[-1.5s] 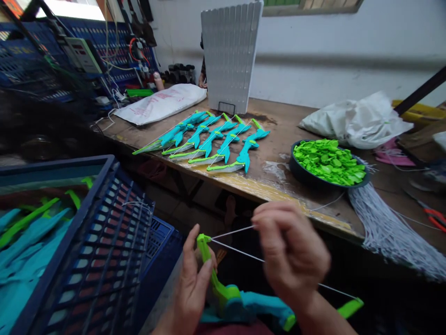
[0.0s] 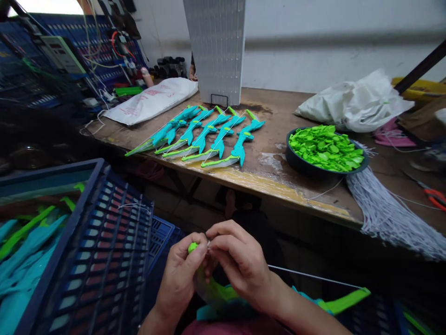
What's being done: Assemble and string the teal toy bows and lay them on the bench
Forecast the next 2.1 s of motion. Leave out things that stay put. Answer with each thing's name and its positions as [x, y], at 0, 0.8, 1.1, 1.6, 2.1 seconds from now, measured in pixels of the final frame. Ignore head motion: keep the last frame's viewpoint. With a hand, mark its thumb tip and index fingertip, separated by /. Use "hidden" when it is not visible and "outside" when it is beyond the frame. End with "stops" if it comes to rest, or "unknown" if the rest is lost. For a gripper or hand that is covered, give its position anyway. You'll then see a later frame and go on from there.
white bowstring: [293, 272] [281, 262] [281, 258] [284, 260] [307, 267]
right hand: [216, 249]/[208, 254] [216, 245]/[212, 251] [220, 247]/[216, 248] [215, 247]/[212, 251] [244, 255]/[243, 262]

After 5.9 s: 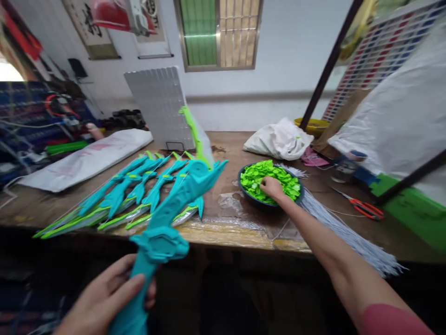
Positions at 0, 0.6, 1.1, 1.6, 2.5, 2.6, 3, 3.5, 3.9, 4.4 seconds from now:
teal and green toy bow: [157, 246] [179, 274] [195, 293] [188, 306] [184, 318] [184, 318] [148, 303] [147, 272] [146, 283] [125, 317]
small green plastic cap: hidden hidden [221, 283] [196, 316] [192, 321] [191, 321] [139, 305] hidden hidden hidden
small green plastic cap: hidden hidden hidden hidden hidden hidden hidden [235, 196] [144, 300] outside
left hand: [151, 273]/[154, 262] [175, 281]/[178, 288] [197, 307]/[194, 296] [194, 315]/[193, 306] [194, 326]/[190, 319] [193, 325]/[189, 317] [144, 292]/[155, 284] [143, 261]/[166, 254] [146, 277]/[155, 271] [135, 289]/[137, 300]
right hand: [255, 183]/[258, 180] [264, 175]/[263, 174] [226, 288]/[225, 277] [202, 314]/[202, 314] [190, 323]/[195, 306] [189, 328]/[193, 306] [264, 188]/[262, 188] [240, 195]/[240, 196] [153, 310]/[146, 317] outside/[124, 331]

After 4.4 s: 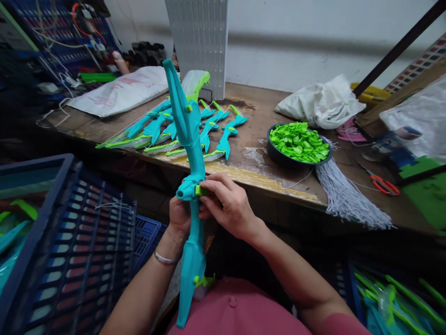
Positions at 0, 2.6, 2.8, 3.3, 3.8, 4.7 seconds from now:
teal and green toy bow: [192, 188] [219, 245] [220, 228] [208, 225] [216, 227] [228, 262]
small green plastic cap: [198, 190] hidden hidden [209, 226] [216, 226] [227, 263]
left hand: [190, 182]/[194, 186] [220, 220]/[222, 226] [219, 216]/[219, 213] [209, 234]/[206, 225] [214, 239]/[223, 231] [221, 274]/[227, 267]
right hand: [204, 196]/[199, 187] [223, 243]/[230, 240] [231, 230]/[227, 222] [284, 193]/[281, 191] [292, 193]/[287, 195] unknown

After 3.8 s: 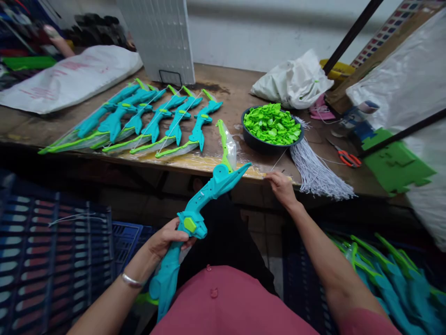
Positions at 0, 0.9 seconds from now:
teal and green toy bow: [190, 225] [205, 257]
small green plastic cap: [190, 224] [204, 259]
left hand: [187, 238]/[199, 227] [197, 272]/[204, 263]

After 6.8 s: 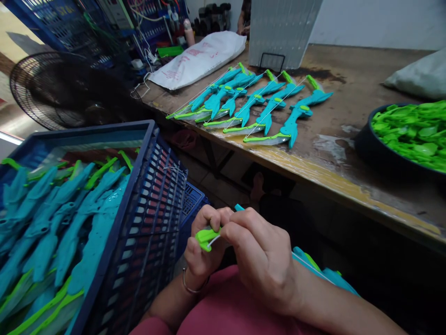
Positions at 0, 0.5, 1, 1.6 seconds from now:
teal and green toy bow: [298, 259] [297, 258] [276, 279] [283, 277]
white bowstring: [308, 266] [308, 254] [318, 233] [322, 244]
left hand: [191, 238]/[215, 233] [197, 212]/[224, 218] unknown
right hand: [230, 238]/[217, 238] [225, 229]/[212, 221] [233, 222]/[224, 220] [237, 221]/[233, 224]

